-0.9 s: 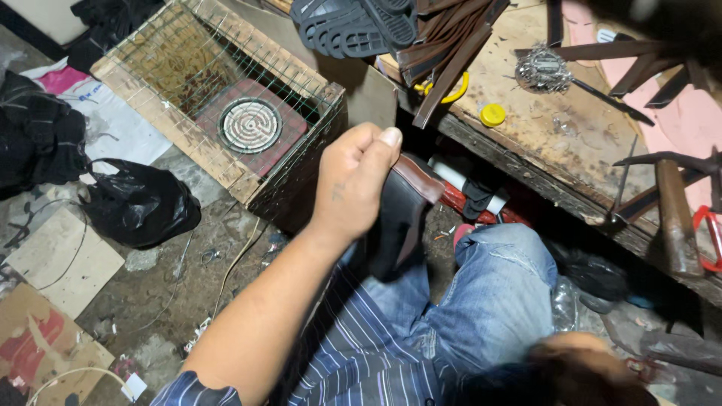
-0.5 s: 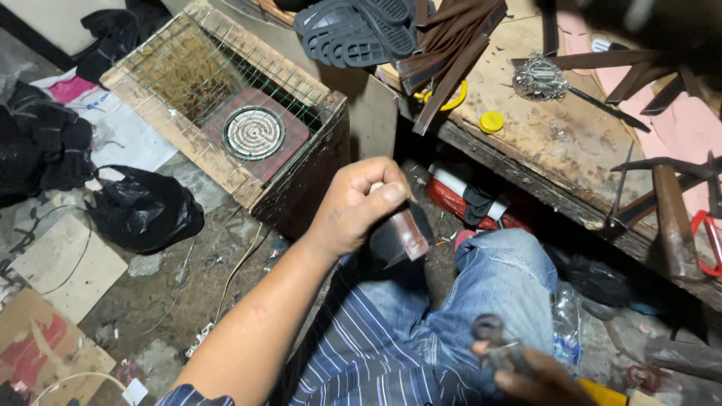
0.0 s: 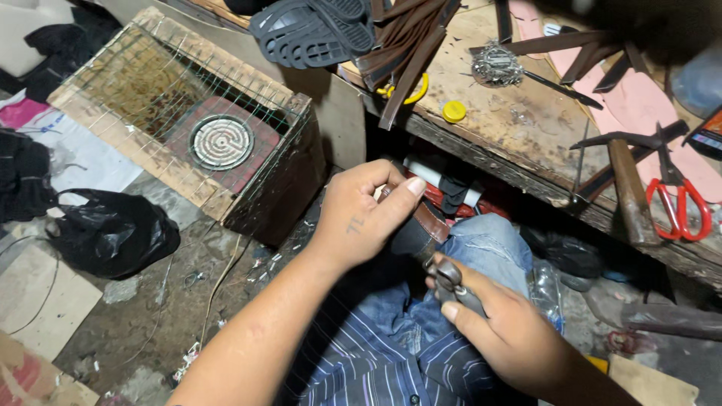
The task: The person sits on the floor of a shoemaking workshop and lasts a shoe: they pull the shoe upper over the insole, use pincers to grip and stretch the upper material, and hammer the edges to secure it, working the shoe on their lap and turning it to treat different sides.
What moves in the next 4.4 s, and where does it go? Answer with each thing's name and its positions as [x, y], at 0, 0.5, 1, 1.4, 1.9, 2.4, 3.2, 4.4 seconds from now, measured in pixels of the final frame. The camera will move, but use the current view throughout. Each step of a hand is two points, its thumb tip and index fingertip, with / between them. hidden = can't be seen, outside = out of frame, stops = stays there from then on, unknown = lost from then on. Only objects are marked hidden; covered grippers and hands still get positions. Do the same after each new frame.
black shoe upper with brown leather strip on a last: [415, 226] [449, 236] [423, 219] [429, 195] [414, 224] [461, 265] [415, 236] [358, 214]
metal pincers with grey handles: [452, 285] [483, 267] [465, 240] [458, 225] [454, 267] [495, 302] [471, 270] [392, 278]
left hand: [419, 187]/[408, 202] [451, 202]/[413, 214] [428, 179]/[412, 192] [425, 146]/[406, 170] [419, 177]/[406, 192] [473, 232]/[440, 234] [423, 200]/[409, 211] [350, 161]/[357, 180]
right hand: [453, 311]/[440, 265] [483, 290]/[487, 255] [448, 250]/[461, 227] [455, 242]/[465, 219] [448, 290]/[427, 279] [492, 330]/[495, 283] [471, 303]/[475, 276] [389, 291]/[371, 271]

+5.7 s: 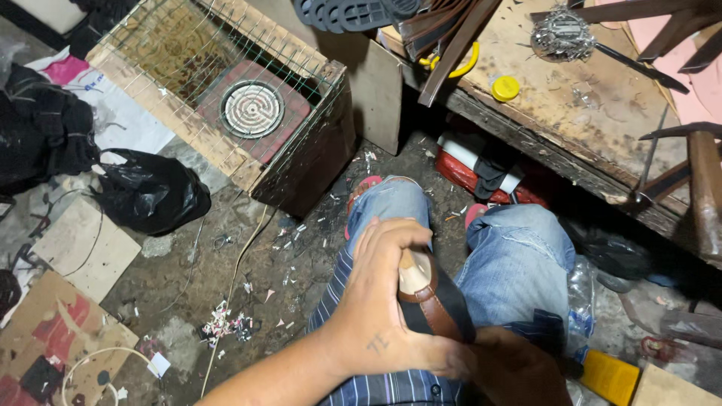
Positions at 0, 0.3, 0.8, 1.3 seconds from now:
black shoe upper with brown leather strip on a last: [432, 304] [426, 310] [436, 307] [419, 244]
left hand: [458, 361]/[420, 244] [452, 328]/[415, 278] [432, 303]/[416, 268] [413, 198]/[399, 209]
right hand: [462, 353]/[462, 352] [466, 370]/[454, 354] [475, 353]/[481, 359] [468, 299]/[454, 291]

